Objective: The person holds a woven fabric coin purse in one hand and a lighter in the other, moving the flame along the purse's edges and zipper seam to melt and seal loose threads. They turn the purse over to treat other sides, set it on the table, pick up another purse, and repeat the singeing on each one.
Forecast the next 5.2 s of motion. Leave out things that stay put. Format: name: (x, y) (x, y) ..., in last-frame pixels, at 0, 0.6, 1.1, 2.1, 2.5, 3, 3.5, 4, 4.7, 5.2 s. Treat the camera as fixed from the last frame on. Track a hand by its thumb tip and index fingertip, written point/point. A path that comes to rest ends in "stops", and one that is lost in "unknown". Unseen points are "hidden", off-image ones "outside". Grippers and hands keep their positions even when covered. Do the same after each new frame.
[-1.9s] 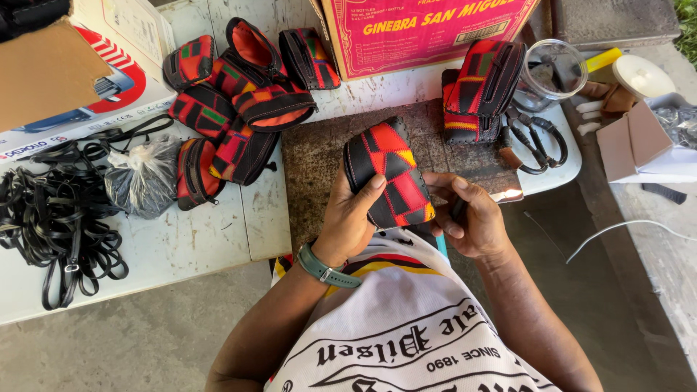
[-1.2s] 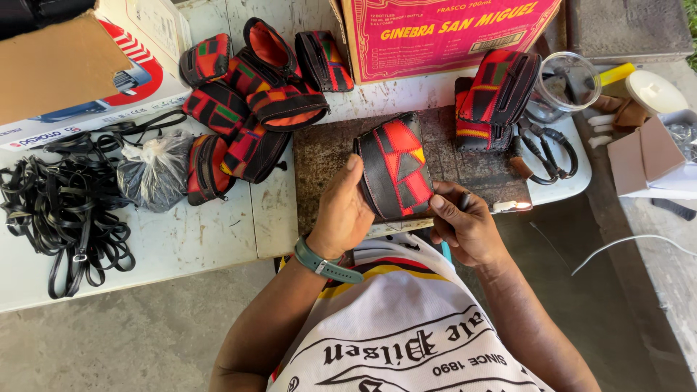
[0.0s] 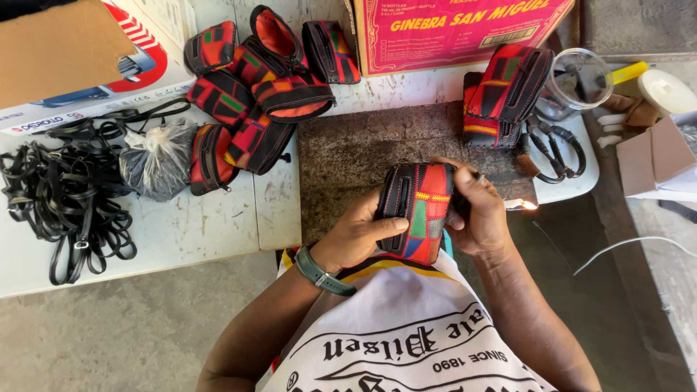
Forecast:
red patterned woven coin purse: (416, 211) (410, 199) (405, 188) (388, 165) (413, 194) (478, 248) (456, 296) (444, 256) (510, 261) (514, 254)
small dark lighter: (468, 191) (477, 208) (471, 212) (459, 204) (473, 222) (523, 265) hidden hidden hidden hidden
left hand: (405, 227)/(421, 198) (399, 217)/(409, 187) (392, 197)/(407, 188) (364, 173)/(406, 165) (394, 212)/(406, 195) (452, 237)/(435, 230) (472, 289)/(484, 242) (439, 252)/(432, 230) (497, 246)/(477, 233) (501, 240)/(481, 230)
right hand: (462, 171)/(437, 163) (439, 208)/(446, 176) (432, 209)/(440, 187) (417, 199)/(426, 186) (425, 216)/(431, 206) (481, 256)/(478, 246) (477, 275)/(457, 249) (506, 241)/(457, 231) (528, 258)/(519, 254) (532, 250)/(522, 248)

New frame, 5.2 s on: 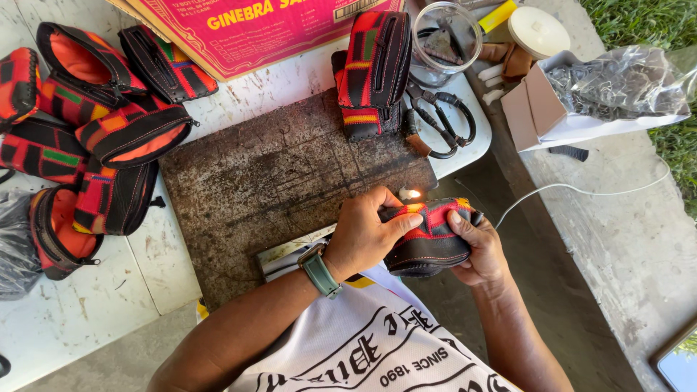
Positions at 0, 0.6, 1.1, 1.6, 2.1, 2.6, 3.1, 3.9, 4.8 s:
red patterned woven coin purse: (429, 236) (431, 234) (429, 232) (426, 256) (352, 258) (310, 241) (298, 199) (59, 117) (59, 117)
red patterned woven coin purse: (375, 58) (375, 58) (375, 58) (375, 58) (375, 58) (375, 58) (375, 58) (375, 58) (290, 214)
small dark lighter: hidden hidden hidden (486, 244) (416, 216) (394, 213) (362, 187) (365, 215) (336, 191)
left hand: (419, 219)/(400, 212) (419, 221)/(399, 212) (417, 217)/(397, 209) (409, 229)/(402, 236) (362, 232)/(358, 213) (298, 207)/(299, 193) (327, 217)/(298, 187) (346, 116)/(374, 53) (250, 215)/(252, 156)
right hand: (454, 214)/(447, 214) (456, 214)/(447, 208) (453, 212)/(445, 205) (448, 249)/(449, 233) (379, 239)/(376, 206) (352, 258)/(347, 184) (323, 210)/(324, 163) (337, 233)/(335, 213) (307, 216)/(313, 201)

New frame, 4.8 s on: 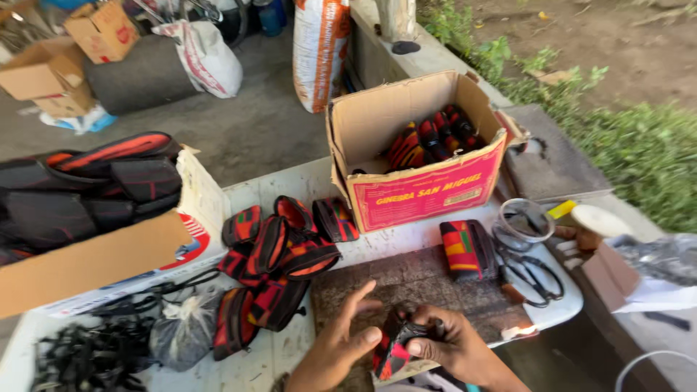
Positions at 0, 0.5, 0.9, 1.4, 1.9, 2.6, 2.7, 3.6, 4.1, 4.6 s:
red patterned woven coin purse: (397, 341) (406, 338) (400, 340) outside outside outside outside (535, 391) stops
small dark lighter: (437, 328) (434, 324) (432, 321) outside outside outside outside (604, 391) (600, 386) (609, 385)
left hand: (372, 330)/(375, 286) (379, 340)/(361, 327) (398, 322)/(394, 313) outside/(459, 376) (498, 391)/(493, 375) (502, 375)/(493, 364) (502, 374)/(493, 363) (524, 386)/(523, 375) outside/(521, 381) outside/(526, 376)
right hand: (410, 347)/(414, 335) (411, 339)/(418, 326) (413, 321)/(424, 318) outside outside outside outside (554, 379)/(574, 380) (550, 376)/(568, 376) (556, 377)/(574, 375)

